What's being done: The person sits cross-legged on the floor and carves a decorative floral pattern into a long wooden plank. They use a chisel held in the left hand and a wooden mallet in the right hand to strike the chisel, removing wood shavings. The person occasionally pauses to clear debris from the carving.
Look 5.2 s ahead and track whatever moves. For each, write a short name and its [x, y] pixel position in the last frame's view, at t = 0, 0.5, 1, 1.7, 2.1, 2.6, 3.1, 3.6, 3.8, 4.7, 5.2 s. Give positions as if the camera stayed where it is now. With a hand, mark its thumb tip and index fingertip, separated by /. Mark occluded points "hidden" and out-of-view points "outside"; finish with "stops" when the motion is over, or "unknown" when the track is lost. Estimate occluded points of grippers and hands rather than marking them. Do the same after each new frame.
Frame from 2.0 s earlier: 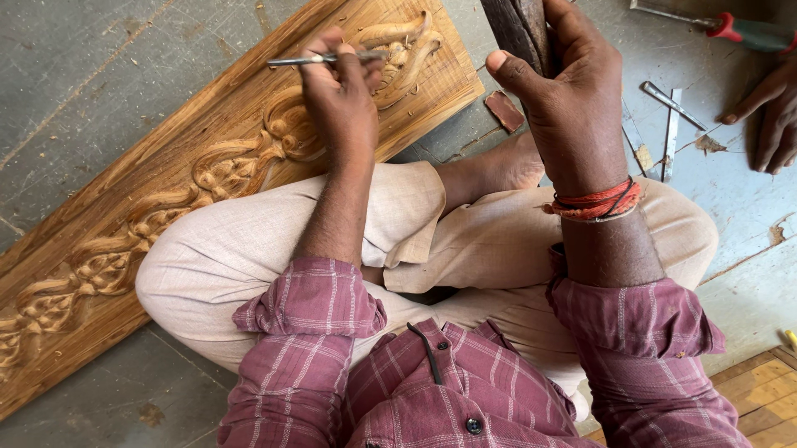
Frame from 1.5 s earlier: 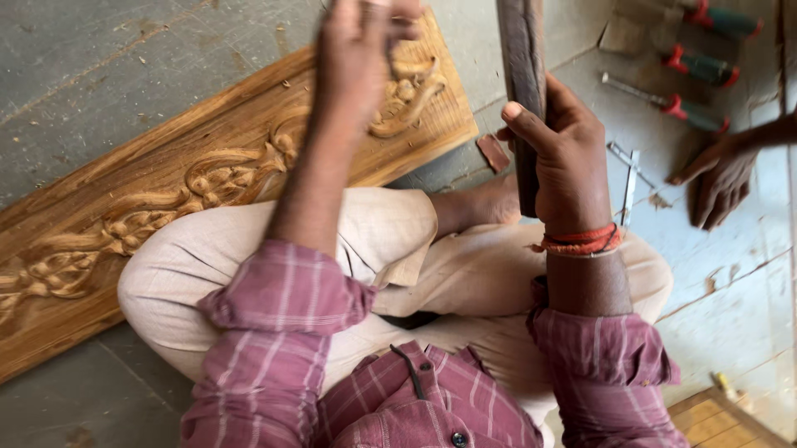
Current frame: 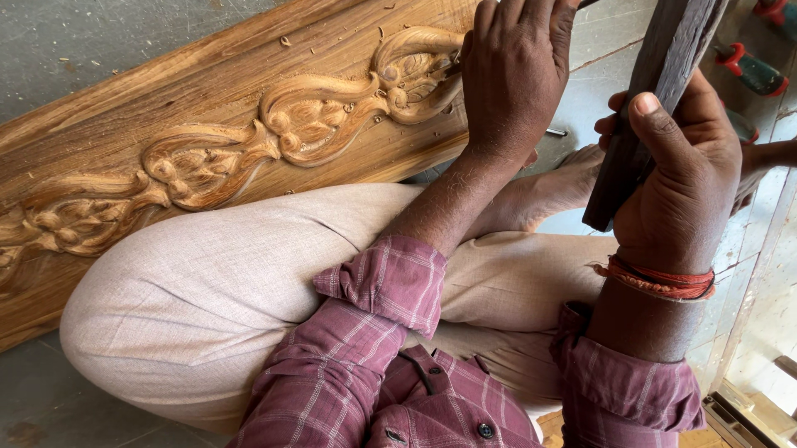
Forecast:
thin steel carving chisel: [523, 32] [521, 35] [522, 33] [523, 29] [520, 36] [506, 48] [509, 54] [506, 60] [505, 63] [500, 78] [479, 40]
dark wooden stick mallet: [656, 90] [641, 92] [620, 90] [622, 86] [633, 88] [592, 105] [628, 113] [590, 119] [587, 122] [584, 111] [587, 133]
left hand: [579, 6]/outside [576, 7]/outside [576, 7]/outside [577, 5]/outside [569, 2]/outside [561, 9]/[538, 39] [553, 17]/[533, 54] [553, 23]/[531, 63] [554, 27]/[531, 67] [547, 54]/[521, 89] [551, 65]/[520, 87]
right hand: [641, 100]/[659, 55] [610, 109]/[652, 49] [590, 113]/[650, 48] [586, 114]/[631, 53] [592, 113]/[639, 56] [558, 151]/[610, 92] [556, 173]/[622, 122] [534, 184]/[609, 127] [529, 191]/[609, 136] [512, 196]/[601, 147] [519, 193]/[616, 151]

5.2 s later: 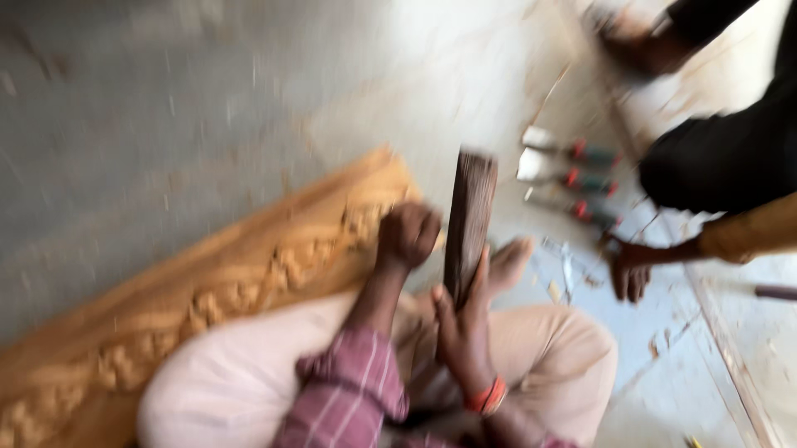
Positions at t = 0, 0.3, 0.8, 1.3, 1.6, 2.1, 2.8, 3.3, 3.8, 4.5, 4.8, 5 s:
thin steel carving chisel: [397, 206] [387, 196] [369, 180] [345, 176] [353, 179] [356, 202] [334, 209] [335, 208] [347, 205] [341, 205] [341, 197] [347, 193]
dark wooden stick mallet: [466, 243] [449, 245] [478, 233] [472, 218] [486, 219] [566, 290] [490, 143] [485, 170] [397, 164] [394, 168] [457, 183] [512, 212]
left hand: [437, 211]/[427, 225] [429, 218]/[420, 227] [365, 158]/[382, 176] [360, 159]/[352, 154] [363, 162]/[370, 160] [364, 197]/[359, 194] [345, 202]/[344, 198] [346, 202]/[344, 198] [353, 202]/[350, 200] [347, 202]/[348, 201] [352, 193]/[348, 187] [353, 192]/[350, 186]
right hand: [439, 288]/[488, 249] [431, 294]/[478, 258] [463, 246]/[509, 239] [450, 221]/[460, 208] [460, 231]/[477, 208] [522, 328]/[534, 282] [479, 209]/[495, 155] [473, 219]/[487, 170] [370, 178]/[347, 157] [371, 176]/[348, 155] [453, 225]/[473, 165] [494, 228]/[518, 191]

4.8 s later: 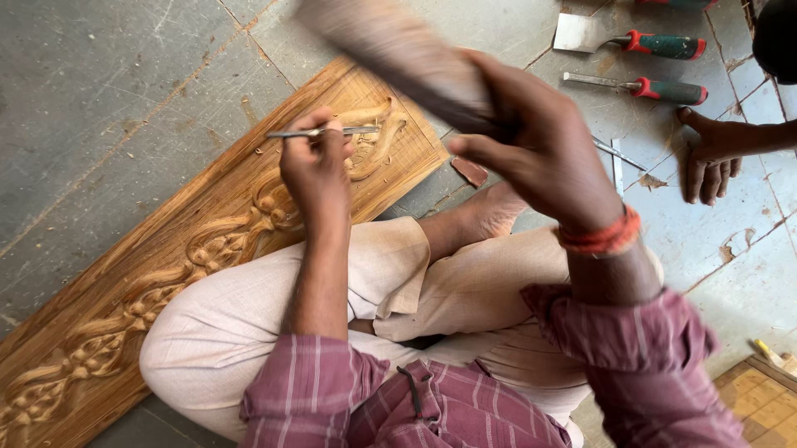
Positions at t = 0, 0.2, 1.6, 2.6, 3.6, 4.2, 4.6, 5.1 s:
thin steel carving chisel: [321, 132] [330, 124] [405, 179] [400, 188] [398, 187] [398, 187] [402, 189] [406, 188]
dark wooden stick mallet: [442, 87] [544, 107] [408, 251] [421, 231] [413, 238] [403, 242] [404, 244] [408, 232]
left hand: [333, 124]/[328, 116] [337, 120]/[331, 113] [409, 190]/[407, 191] [405, 196]/[398, 196] [409, 193]/[399, 196] [407, 187]/[399, 195] [413, 186]/[405, 192] [423, 191]/[408, 193]
right hand: [448, 150]/[464, 50] [516, 138]/[554, 69] [453, 291]/[454, 226] [456, 277]/[443, 214] [449, 280]/[430, 217] [443, 276]/[429, 215] [445, 275]/[431, 212] [441, 269]/[433, 207]

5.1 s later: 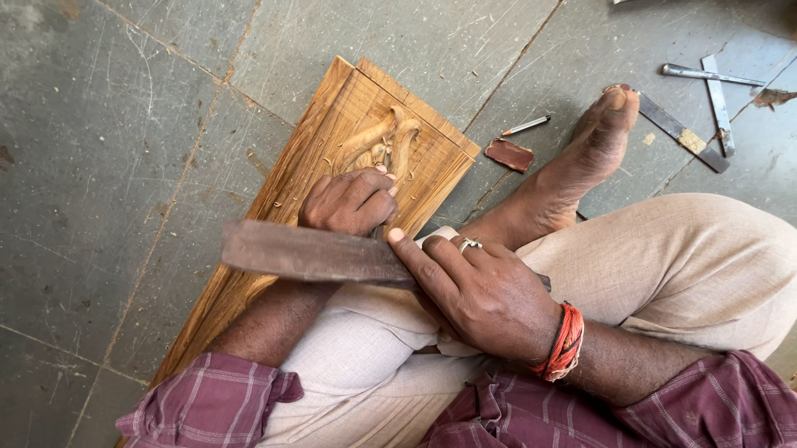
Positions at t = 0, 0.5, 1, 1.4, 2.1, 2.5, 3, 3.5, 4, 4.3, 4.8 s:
thin steel carving chisel: [381, 199] [386, 198] [389, 206] [389, 203] [382, 201] [374, 196] [365, 195] [304, 123] [354, 56] [368, 50] [367, 55]
dark wooden stick mallet: [380, 264] [403, 267] [422, 290] [439, 259] [432, 272] [434, 262] [432, 265] [526, 128] [528, 121] [517, 120] [516, 123]
left hand: [400, 197]/[385, 203] [404, 196]/[388, 204] [400, 199]/[392, 211] [409, 210]/[393, 212] [401, 205]/[388, 205] [385, 200]/[377, 203] [371, 204]/[365, 207] [331, 133]/[316, 112] [364, 80]/[367, 28] [370, 75]/[377, 26] [370, 75]/[376, 36]
right hand: [432, 289]/[399, 232] [439, 283]/[415, 231] [462, 284]/[461, 253] [465, 279]/[463, 244] [462, 280]/[460, 241] [450, 271]/[456, 247] [443, 260]/[452, 250] [480, 219]/[507, 162] [493, 172]/[507, 101] [487, 169]/[503, 81] [484, 167]/[534, 18]

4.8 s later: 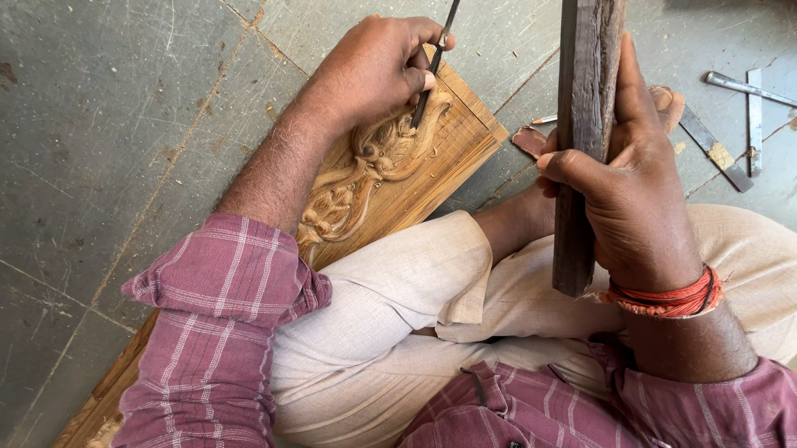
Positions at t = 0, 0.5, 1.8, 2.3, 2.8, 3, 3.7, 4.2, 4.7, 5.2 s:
thin steel carving chisel: [436, 60] [443, 66] [440, 78] [456, 85] [335, 116] [315, 145] [359, 146] [346, 126] [332, 131] [347, 106]
dark wooden stick mallet: [585, 124] [574, 112] [532, 100] [544, 109] [544, 114] [551, 117] [579, 95] [542, 63] [528, 59] [524, 66]
left hand: [435, 78]/[447, 43] [434, 83]/[447, 64] [427, 97]/[441, 80] [428, 84]/[452, 75] [354, 114]/[344, 105] [337, 142]/[321, 137] [369, 159]/[365, 150] [352, 120]/[345, 120] [343, 118]/[318, 107] [360, 101]/[311, 79]
right hand: [547, 164]/[616, 28] [532, 139]/[594, 28] [497, 145]/[573, 44] [509, 145]/[580, 52] [529, 119]/[545, 58] [532, 133]/[548, 77] [542, 117]/[608, 45] [507, 95]/[569, 10] [494, 89]/outside [493, 91]/[555, 0]

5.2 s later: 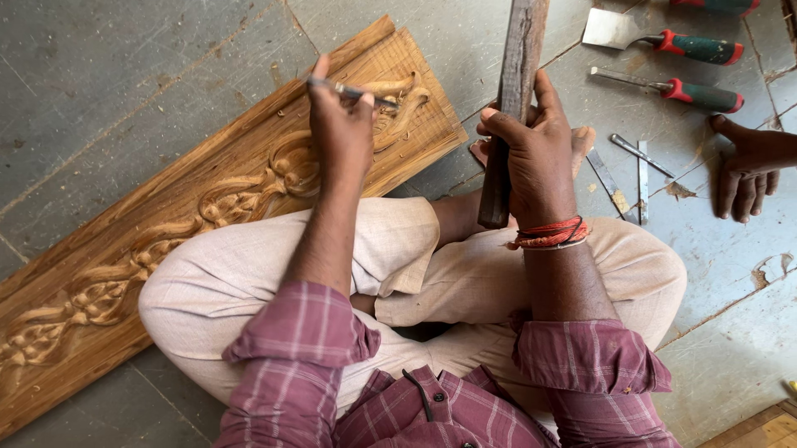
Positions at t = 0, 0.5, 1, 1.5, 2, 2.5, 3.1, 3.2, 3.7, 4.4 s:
thin steel carving chisel: [351, 93] [360, 130] [364, 145] [369, 160] [377, 157] [381, 150] [380, 147] [375, 148] [376, 147] [376, 136]
dark wooden stick mallet: [512, 106] [511, 108] [358, 162] [368, 209] [383, 193] [390, 181] [393, 181] [390, 184] stops
left hand: [365, 93]/[324, 59] [366, 121]/[367, 108] [373, 132]/[381, 121] [380, 141]/[388, 132] [384, 138]/[393, 128] [388, 130]/[400, 120] [389, 129]/[398, 121] [389, 129]/[397, 122] [384, 134]/[388, 122] [381, 130]/[386, 117]
right hand: [491, 115]/[539, 69] [488, 117]/[535, 70] [417, 201]/[406, 155] [407, 232]/[360, 177] [405, 217]/[363, 171] [412, 209]/[371, 162] [416, 211]/[376, 163] [411, 213]/[372, 166] stops

